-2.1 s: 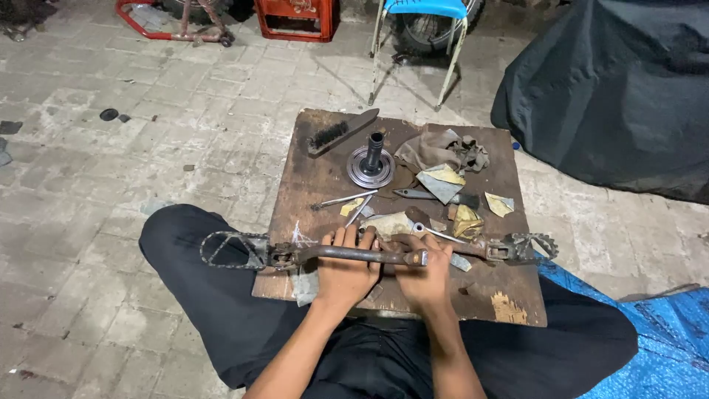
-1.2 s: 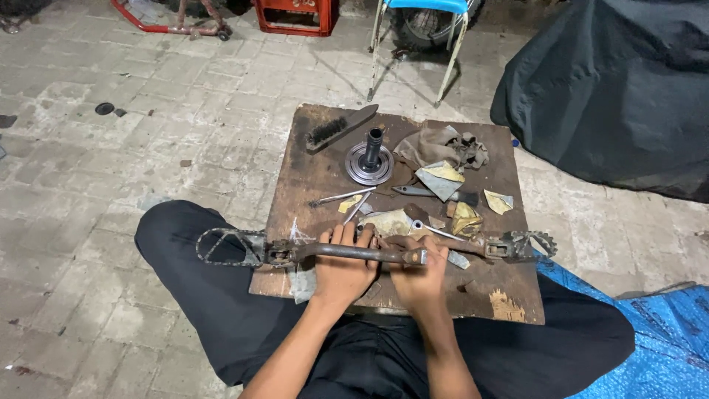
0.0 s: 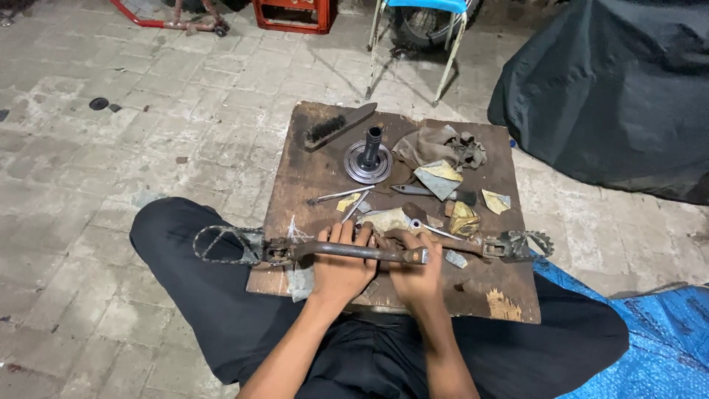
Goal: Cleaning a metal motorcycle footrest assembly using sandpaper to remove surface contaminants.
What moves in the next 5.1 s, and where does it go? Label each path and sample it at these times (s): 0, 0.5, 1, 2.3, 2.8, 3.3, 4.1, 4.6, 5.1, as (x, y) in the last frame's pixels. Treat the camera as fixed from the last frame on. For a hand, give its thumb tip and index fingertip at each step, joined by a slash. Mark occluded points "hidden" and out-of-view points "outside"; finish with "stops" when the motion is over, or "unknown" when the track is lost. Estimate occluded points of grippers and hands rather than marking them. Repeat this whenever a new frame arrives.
right hand: (386, 245)/(386, 241) (395, 254)/(393, 251) (385, 252)/(387, 246) (387, 254)/(386, 252) (386, 259)/(391, 247) (377, 259)/(384, 239) (416, 273)/(412, 262) (389, 262)/(397, 256) (391, 260)/(394, 261)

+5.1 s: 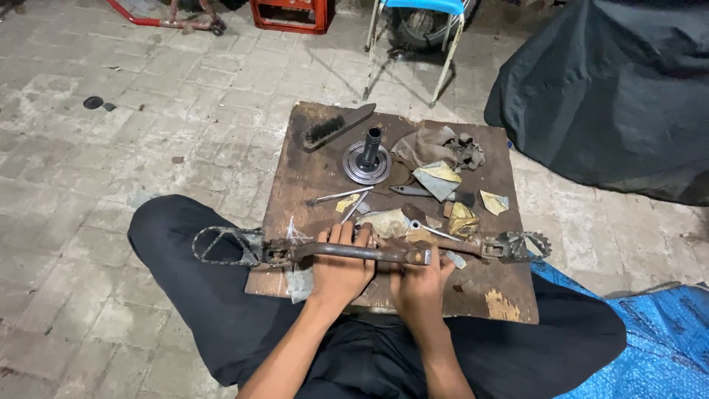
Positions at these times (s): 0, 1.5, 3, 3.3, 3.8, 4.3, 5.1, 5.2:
right hand: (390, 262)/(393, 263) (393, 267)/(397, 273) (376, 252)/(376, 249) (383, 256)/(383, 259) (405, 254)/(398, 249) (414, 265)/(412, 258) (413, 272)/(418, 252) (410, 268)/(418, 252)

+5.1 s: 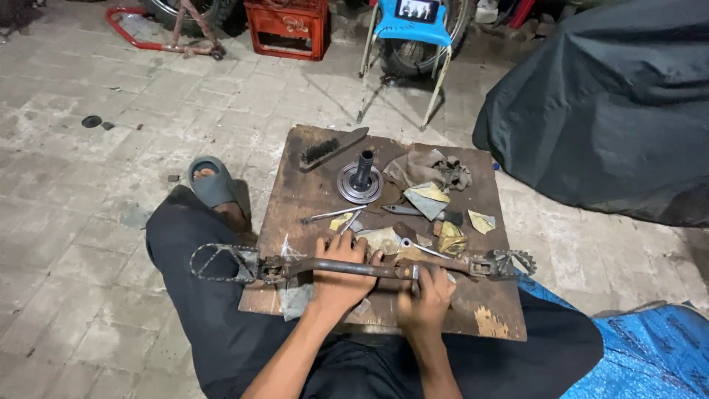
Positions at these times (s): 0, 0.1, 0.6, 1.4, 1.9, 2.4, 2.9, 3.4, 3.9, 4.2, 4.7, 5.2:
left hand: (380, 255)/(359, 245) (379, 255)/(359, 244) (384, 257)/(357, 249) (382, 250)/(358, 247) (381, 249)/(360, 245) (382, 251)/(360, 246) (381, 251)/(359, 245) (368, 250)/(358, 246) (364, 257)/(359, 246) stops
right hand: (406, 288)/(411, 269) (403, 285)/(411, 269) (400, 285)/(410, 267) (400, 286)/(405, 274) (402, 286)/(403, 276) (395, 284)/(397, 282) (394, 285)/(396, 279) (393, 290)/(395, 287) (385, 290)/(386, 270) (385, 292)/(389, 274) (385, 292)/(389, 272) (387, 290)/(389, 268)

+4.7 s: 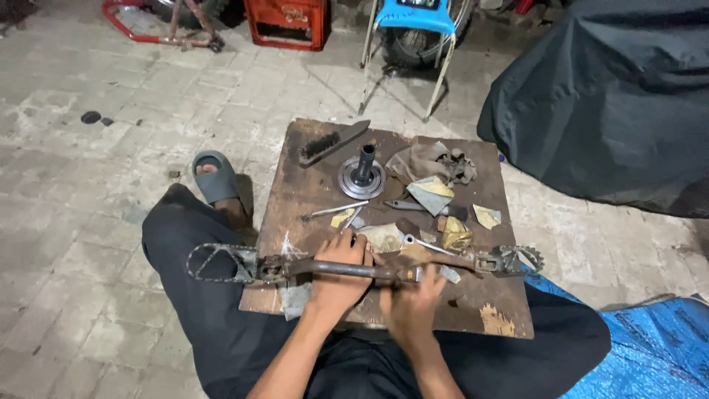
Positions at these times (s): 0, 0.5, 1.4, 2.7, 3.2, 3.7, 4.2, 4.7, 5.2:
right hand: (387, 287)/(391, 267) (389, 285)/(392, 263) (388, 284)/(390, 279) (391, 285)/(392, 273) (389, 285)/(391, 281) (394, 284)/(398, 273) (400, 280)/(405, 267) (397, 280)/(401, 269) (396, 281)/(403, 279)

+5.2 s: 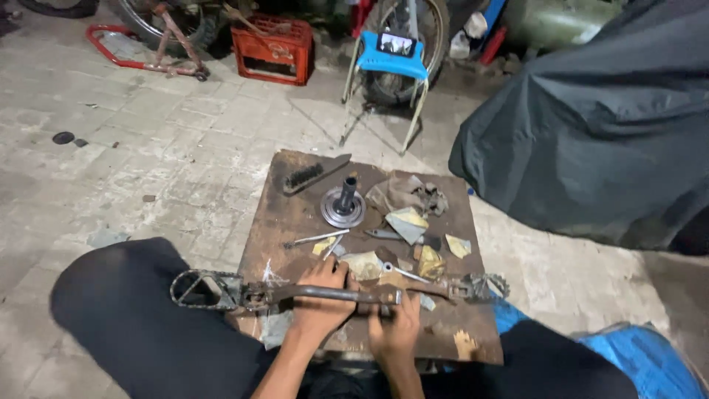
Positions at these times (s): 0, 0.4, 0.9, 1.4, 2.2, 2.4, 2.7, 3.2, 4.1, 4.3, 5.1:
right hand: (374, 312)/(381, 309) (370, 317)/(380, 303) (371, 319)/(374, 305) (372, 315)/(372, 303) (364, 313)/(366, 304) (364, 309)/(362, 305) (367, 301)/(367, 305) (366, 308)/(362, 312) (373, 306)/(367, 295) (373, 311)/(366, 291) (366, 307)/(360, 283)

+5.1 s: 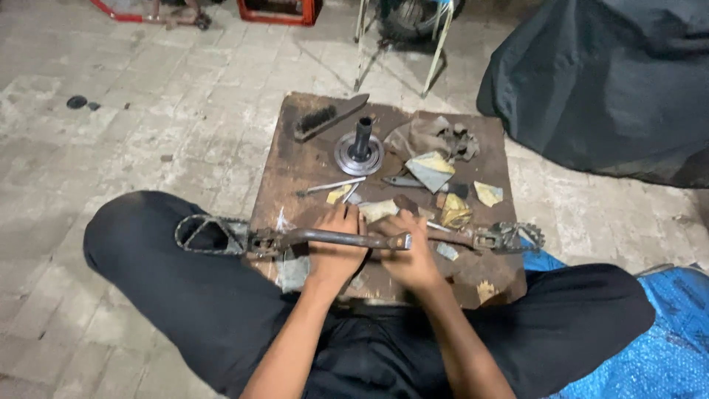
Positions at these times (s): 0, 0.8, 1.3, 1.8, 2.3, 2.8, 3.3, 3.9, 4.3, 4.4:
metal motorcycle footrest assembly: (359, 241) (362, 248) (359, 255) (360, 247) stops
right hand: (383, 257)/(376, 233) (374, 238)/(373, 239) (384, 236)/(378, 238) (379, 238)/(372, 238) (378, 240)/(371, 237) (372, 244)/(371, 243) (371, 233)/(372, 240) (369, 242)/(371, 245) stops

